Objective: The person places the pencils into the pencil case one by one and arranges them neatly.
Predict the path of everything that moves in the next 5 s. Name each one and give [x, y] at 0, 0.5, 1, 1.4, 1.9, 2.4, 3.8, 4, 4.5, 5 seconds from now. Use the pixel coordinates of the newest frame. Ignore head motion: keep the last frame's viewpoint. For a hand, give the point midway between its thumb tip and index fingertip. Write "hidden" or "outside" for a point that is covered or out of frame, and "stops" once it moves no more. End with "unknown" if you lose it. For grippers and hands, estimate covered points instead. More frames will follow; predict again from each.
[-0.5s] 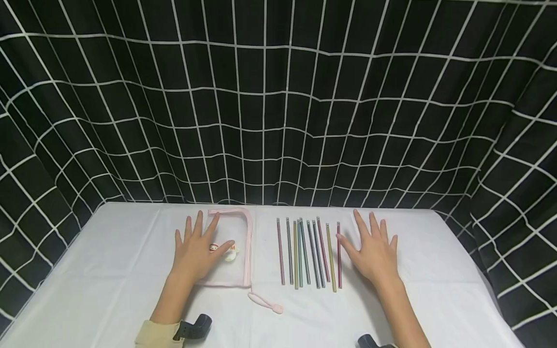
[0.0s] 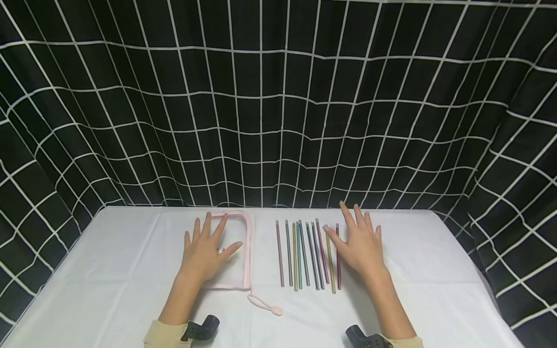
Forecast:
left hand: [249, 224] [260, 228] [260, 234] [260, 241] [262, 248] stops
right hand: [341, 211] [328, 206] [318, 203] [312, 202] [304, 205] [297, 213] [288, 230] [287, 232] stops

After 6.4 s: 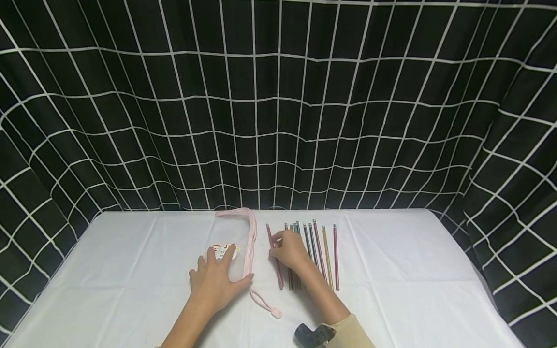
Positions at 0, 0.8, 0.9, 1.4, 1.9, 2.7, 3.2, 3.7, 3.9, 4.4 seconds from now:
pinkish-red pencil: [275, 256] [273, 250] [273, 249] [271, 240] [267, 239] [264, 237] [263, 237] [258, 240] stops
right hand: [285, 238] [285, 232] [285, 231] [283, 224] [281, 222] [279, 220] [279, 218] [276, 222] [275, 223] [271, 225]

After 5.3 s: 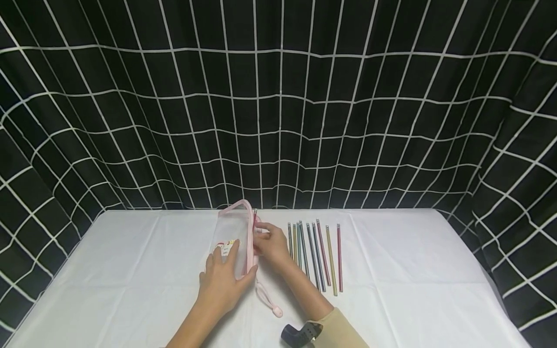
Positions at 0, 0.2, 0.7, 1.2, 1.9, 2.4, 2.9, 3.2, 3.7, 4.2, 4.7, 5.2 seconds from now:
right hand: [268, 226] [267, 228] [266, 230] [269, 229] [276, 225] [286, 224] [298, 223] [301, 224] [299, 231] [296, 232] [291, 237] [289, 240]

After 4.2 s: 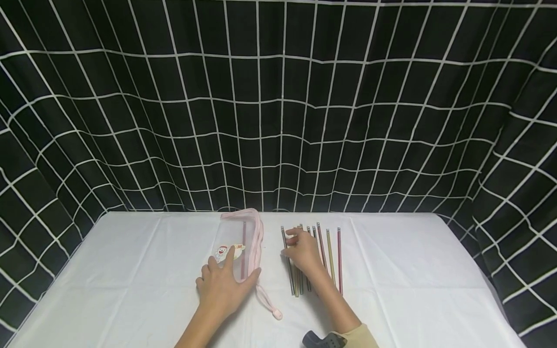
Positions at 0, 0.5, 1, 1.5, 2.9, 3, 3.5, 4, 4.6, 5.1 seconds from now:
dark gray pencil: [288, 260] [282, 261] [281, 261] [281, 259] [278, 252] [276, 251] [270, 243] [265, 240] [260, 242] [257, 242]
right hand: [296, 235] [291, 240] [290, 242] [292, 241] [290, 233] [289, 233] [285, 226] [283, 222] [277, 225] [274, 226]

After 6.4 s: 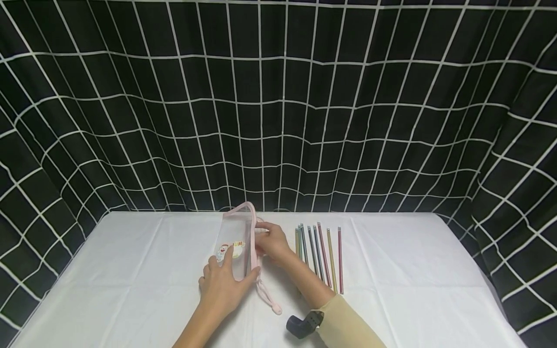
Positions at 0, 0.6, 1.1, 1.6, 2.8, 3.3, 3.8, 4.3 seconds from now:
dark gray pencil: [239, 247] [225, 248] stops
right hand: [268, 228] [270, 230] [275, 230] [281, 230] [305, 228] [304, 231] [301, 234] [299, 238]

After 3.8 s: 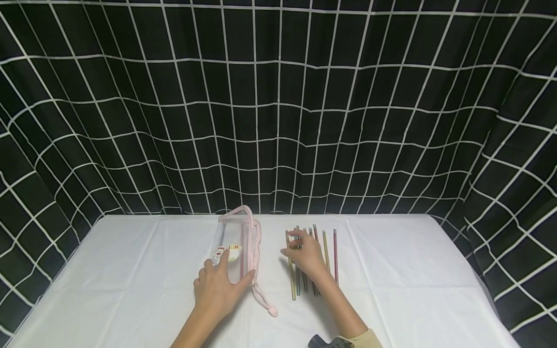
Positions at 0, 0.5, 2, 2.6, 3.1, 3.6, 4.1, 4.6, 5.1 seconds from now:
gold pencil: [291, 265] [287, 265] [285, 264] [285, 263] [284, 259] [283, 259] [282, 255] [282, 254] [280, 252]
right hand: [297, 236] [295, 239] [294, 247] [295, 245] [295, 241] [295, 240] [294, 237] stops

